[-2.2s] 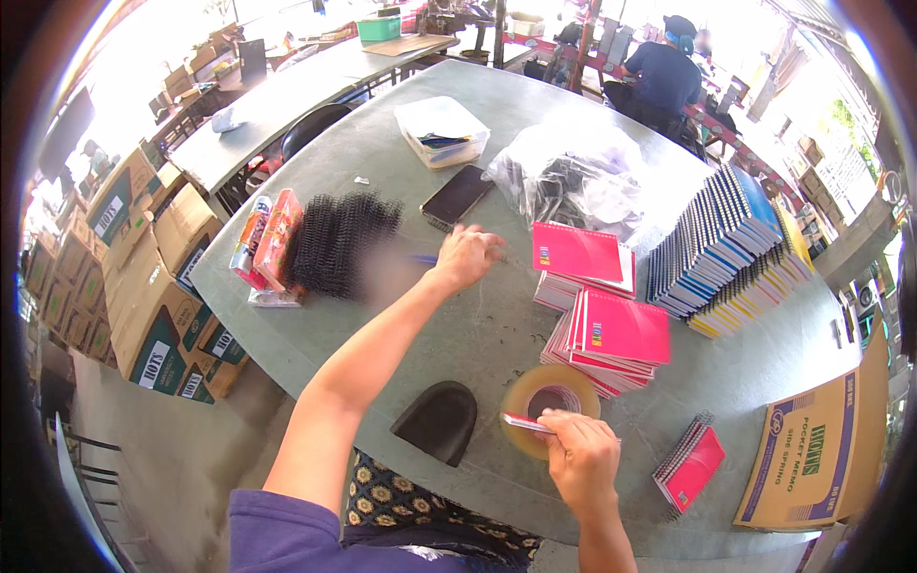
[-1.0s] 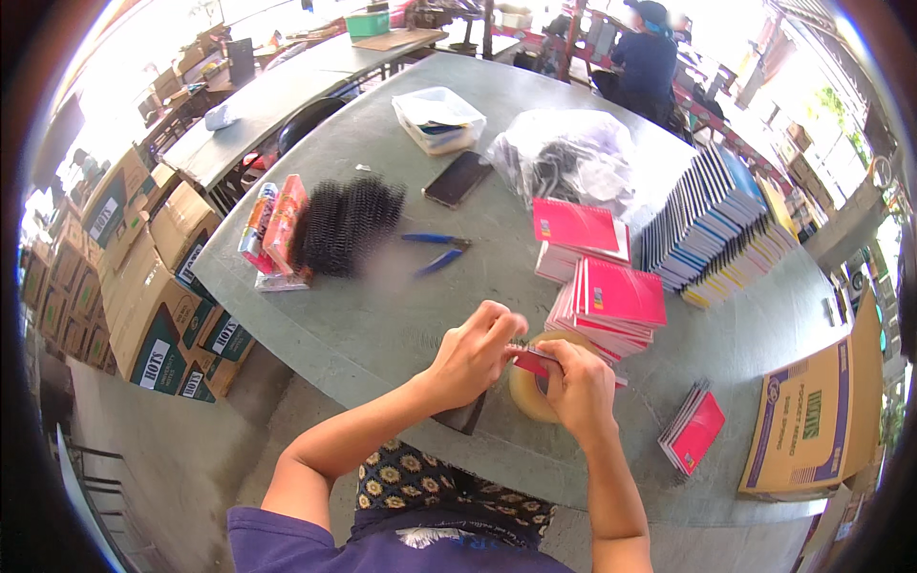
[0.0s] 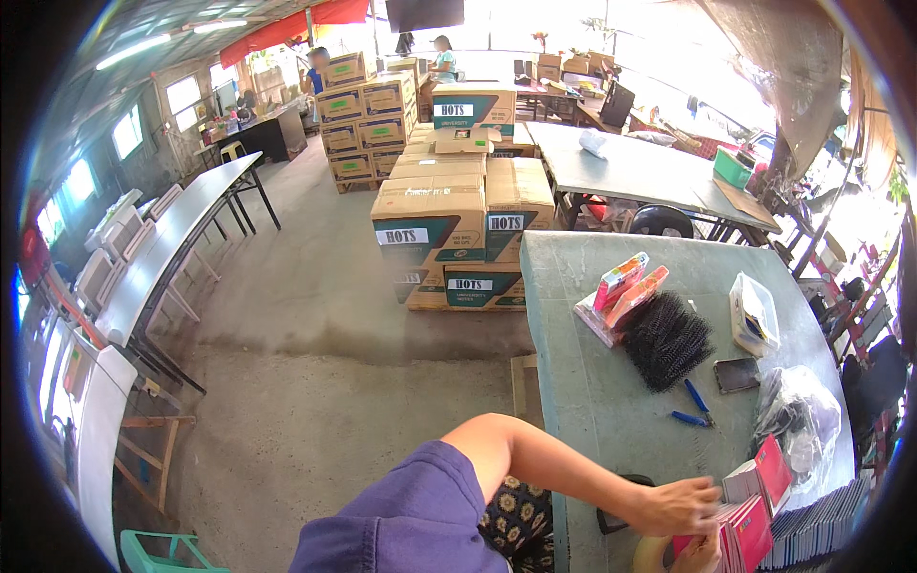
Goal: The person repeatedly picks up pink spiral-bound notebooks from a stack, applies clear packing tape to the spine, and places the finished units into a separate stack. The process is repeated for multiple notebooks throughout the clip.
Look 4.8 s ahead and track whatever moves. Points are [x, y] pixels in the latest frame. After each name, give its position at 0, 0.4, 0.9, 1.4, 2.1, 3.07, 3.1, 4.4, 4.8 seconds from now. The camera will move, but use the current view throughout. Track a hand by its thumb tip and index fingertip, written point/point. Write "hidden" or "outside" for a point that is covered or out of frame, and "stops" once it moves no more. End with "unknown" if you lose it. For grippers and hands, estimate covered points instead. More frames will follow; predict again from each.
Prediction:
pink pocket notebook: [686, 543] [685, 545] [681, 557] [676, 565] outside [679, 568] [680, 569] [670, 572] [679, 546]
dark rounded rubber pad: [622, 504] [606, 536] [696, 525] [699, 529] [708, 559] [633, 494] [633, 494] [677, 563] [596, 538]
black spiral binding coil: [671, 480] [667, 473] hidden hidden hidden [676, 489] [681, 489] [675, 499] [683, 528]
left hand: [680, 533]/[693, 522] [617, 531]/[655, 517] [690, 516]/[711, 519] [683, 524]/[701, 529] [692, 546]/[714, 546] [674, 556]/[689, 553] [678, 559]/[692, 555] [682, 553]/[701, 560] [632, 529]/[648, 529]
right hand: [699, 525]/[709, 515] [692, 562]/[699, 558] [682, 564]/[694, 557] [674, 564]/[682, 557] [664, 571]/[680, 558] [669, 569]/[681, 559] [670, 569]/[682, 559] [665, 572]/[678, 561] [670, 572]/[687, 564]

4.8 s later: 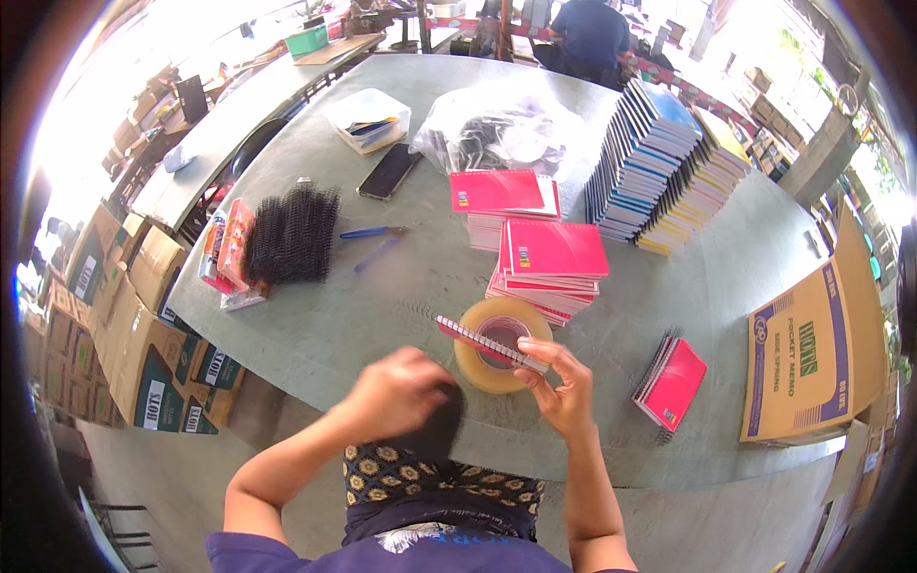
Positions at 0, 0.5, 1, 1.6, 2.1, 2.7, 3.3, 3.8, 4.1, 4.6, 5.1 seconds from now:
pink pocket notebook: [491, 347] [513, 362] [509, 358] [517, 358] [517, 362] [481, 342] [585, 378] [675, 382] stops
pink pocket notebook: [556, 249] [556, 249] [556, 249] [556, 249] [556, 249] [556, 249] [556, 249] [556, 249] [556, 249] [556, 249] [568, 277]
dark rounded rubber pad: [433, 420] [369, 368] [369, 368] [369, 368] [369, 368] [369, 368] [369, 368] [369, 368] [369, 368] [369, 368] [383, 368]
black spiral binding coil: [470, 334] [454, 335] [485, 346] [507, 351] [516, 353] [489, 331] [603, 383] [656, 367] stops
left hand: [433, 389]/[443, 373] [495, 364]/[496, 337] [489, 356]/[498, 328] [505, 360]/[511, 335] [503, 362]/[514, 336] [541, 383]/[550, 367] [544, 432]/[557, 414] [557, 460]/[597, 415] [548, 454]/[582, 417] [528, 421]/[541, 415] [415, 413]/[413, 378]
right hand: [523, 366]/[524, 345] [520, 363]/[515, 350] [520, 362]/[516, 347] [531, 358]/[522, 344] [538, 366]/[533, 345] [543, 375]/[538, 363] [590, 388]/[603, 365] [686, 394]/[698, 380] [685, 396]/[705, 379] [636, 368]/[640, 349] [559, 307]/[557, 288]

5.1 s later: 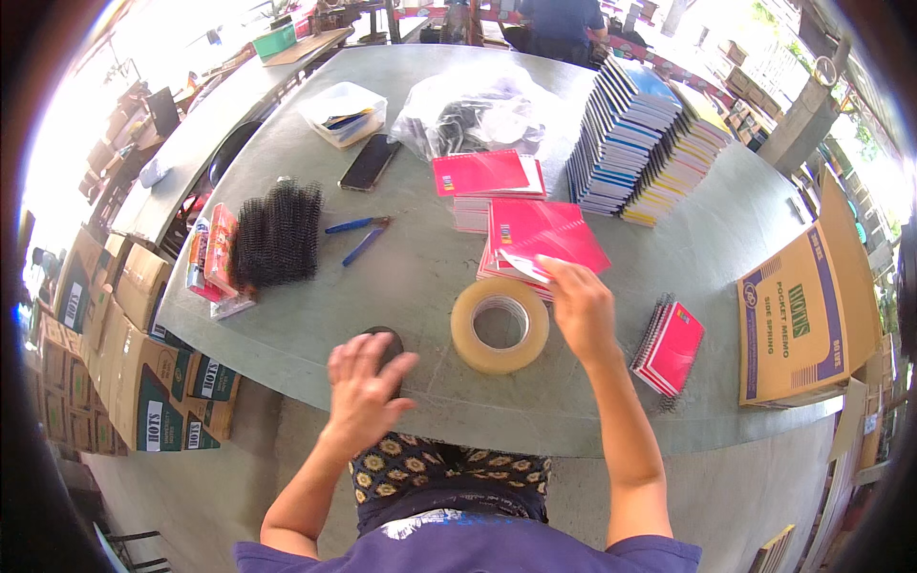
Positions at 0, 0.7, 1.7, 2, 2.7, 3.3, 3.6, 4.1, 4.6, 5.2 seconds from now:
pink pocket notebook: [556, 252] [499, 310] [486, 320] [490, 318] [478, 318] [477, 321] [481, 320] [497, 321] [503, 326] [525, 327]
dark rounded rubber pad: [378, 361] [401, 256] [401, 256] [401, 256] [401, 256] [401, 256] [401, 256] [365, 211] [449, 350] [451, 328]
black spiral binding coil: hidden hidden [318, 214] [346, 238] [434, 310] [423, 316] [420, 312] [418, 307] [433, 298] [439, 309]
left hand: [415, 403]/[410, 368] [483, 323]/[485, 298] [320, 241]/[310, 239] [354, 281]/[354, 247] [433, 322]/[434, 306] [429, 327]/[426, 310] [439, 313]/[430, 299] [353, 211]/[341, 167] [444, 332]/[470, 314] [452, 330]/[446, 307]
right hand: [549, 283]/[546, 264] [554, 324]/[567, 296] [472, 322]/[480, 315] [470, 315]/[479, 307] [468, 315]/[464, 301] [456, 320]/[456, 309] [456, 321]/[458, 301] [517, 322]/[518, 307] [521, 332]/[520, 316] [532, 333]/[530, 319]

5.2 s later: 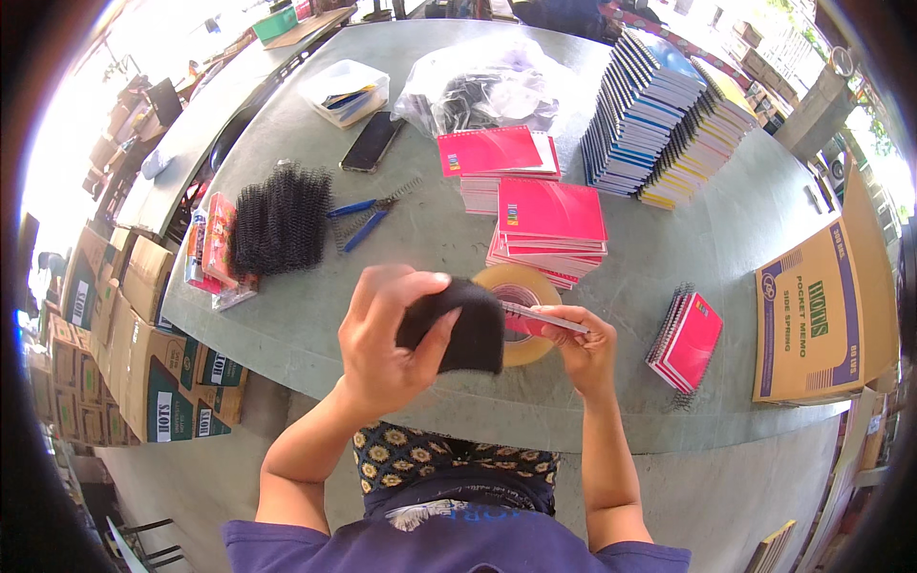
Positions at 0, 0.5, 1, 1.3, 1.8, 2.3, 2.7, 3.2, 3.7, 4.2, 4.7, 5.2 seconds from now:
pink pocket notebook: [537, 319] [516, 320] [522, 324] [515, 322] [497, 322] [500, 326] [537, 333] [561, 343] [509, 315] [530, 322] [508, 317] [504, 321]
dark rounded rubber pad: [456, 327] [422, 387] [422, 387] [422, 387] [420, 373] [482, 373] [500, 334] [531, 349] [399, 365] stops
black spiral binding coil: [444, 300] [451, 312] [432, 319] [446, 313] [445, 309] [450, 314] [466, 311] [487, 307] [508, 303] [530, 318] [508, 311] [504, 312]
left hand: [458, 326]/[450, 303] [459, 323]/[472, 310] [483, 322]/[479, 302] [487, 328]/[481, 310] [435, 363]/[424, 335] [469, 347]/[483, 329] [491, 327]/[506, 312] [515, 340]/[531, 322] [432, 339]/[435, 321] [544, 345]/[544, 319] [563, 350]/[568, 334] [555, 352]/[564, 343]
right hand: [544, 325]/[543, 310] [529, 326]/[523, 313] [531, 332]/[526, 317] [525, 332]/[518, 316] [526, 328]/[521, 315] [532, 325]/[528, 317] [535, 337]/[531, 319] [535, 340]/[525, 318] [540, 326]/[533, 308] [553, 339]/[551, 323] [560, 344]/[556, 326] [557, 347]/[552, 331]

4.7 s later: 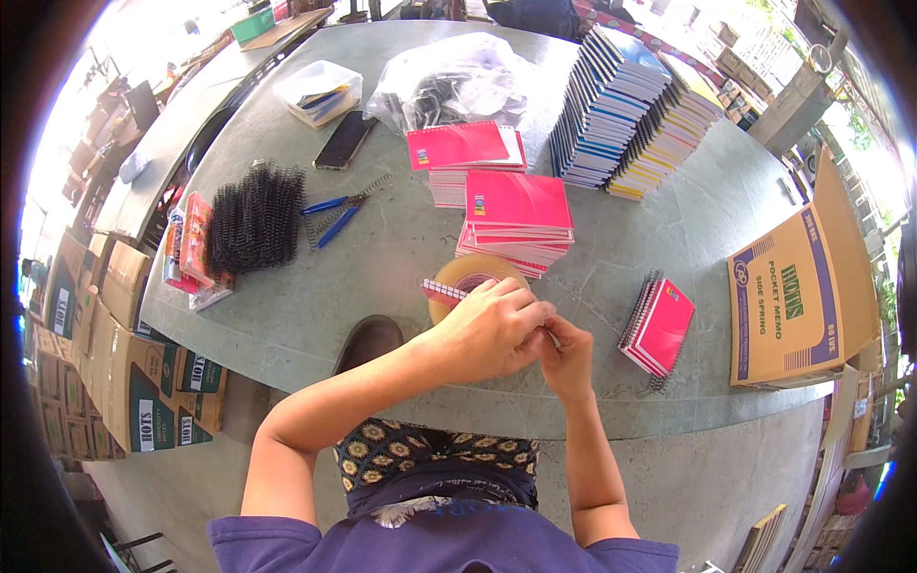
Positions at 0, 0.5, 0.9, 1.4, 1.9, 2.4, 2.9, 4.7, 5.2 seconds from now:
pink pocket notebook: [480, 304] [476, 307] [562, 346] [674, 325] [661, 326] stops
pink pocket notebook: [517, 199] [517, 199] [517, 199] [517, 199] [517, 199] [521, 207] [484, 301] [467, 309] [466, 314]
dark rounded rubber pad: [367, 345] [367, 345] [367, 345] [367, 345] [367, 345] [389, 255] [364, 261] stops
black spiral binding coil: [480, 299] [476, 300] [558, 336] [659, 312] [640, 315] stops
black spiral binding coil: hidden hidden hidden hidden hidden hidden hidden [369, 317] [411, 321]
left hand: [535, 335]/[540, 320] [527, 338]/[536, 328] [505, 328]/[514, 313] [534, 341]/[552, 295] [432, 340]/[435, 299] [388, 260]/[372, 229] [457, 323]/[455, 298] [372, 313]/[379, 296] [414, 323]/[416, 314]
right hand: [532, 332]/[528, 314] [530, 335]/[524, 319] [580, 324]/[596, 301] [630, 346]/[664, 324] [619, 339]/[650, 312] [484, 237]/[479, 201] [522, 322]/[535, 297] [458, 306]/[457, 296] [450, 310]/[447, 301]

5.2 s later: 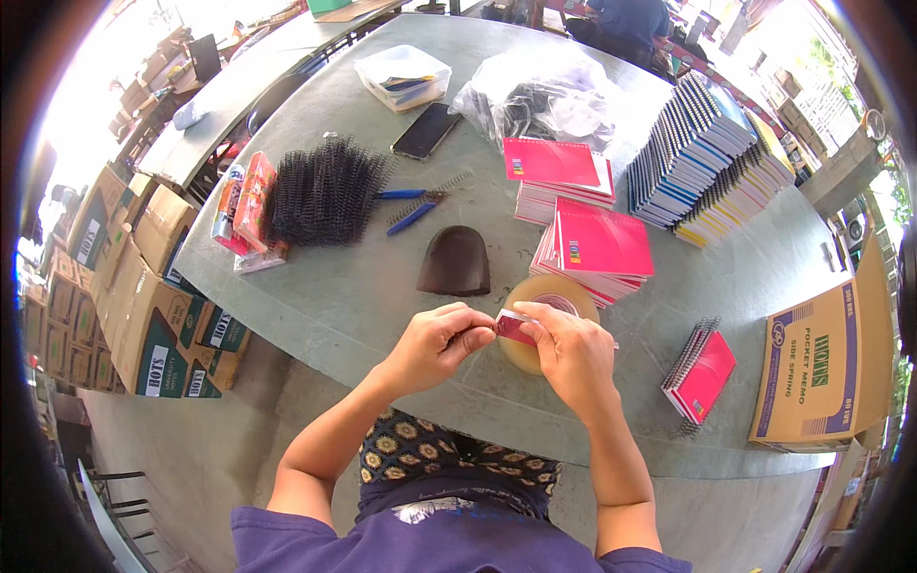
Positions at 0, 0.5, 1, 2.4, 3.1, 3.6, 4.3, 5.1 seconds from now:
pink pocket notebook: [542, 332] [539, 334] [538, 330] [563, 328] [591, 340] [557, 324] [548, 328] [679, 359]
dark rounded rubber pad: [454, 262] [454, 262] [454, 262] [534, 381] [600, 360] [457, 354] [450, 341] [450, 341]
black spiral binding coil: [484, 329] [478, 331] [479, 314] [513, 304] [540, 311] [558, 317] [549, 322] [702, 381]
left hand: [488, 333]/[490, 323] [487, 329]/[487, 324] [487, 332]/[485, 305] [526, 342]/[553, 328] [573, 332]/[604, 315] [450, 335]/[456, 313] [602, 366]/[616, 349] [610, 408]/[637, 372]
right hand: [528, 326]/[526, 316] [532, 331]/[526, 318] [515, 326]/[517, 313] [582, 341]/[583, 328] [586, 347]/[581, 326] [581, 349]/[582, 322] [588, 354]/[586, 339] [702, 355]/[698, 344]

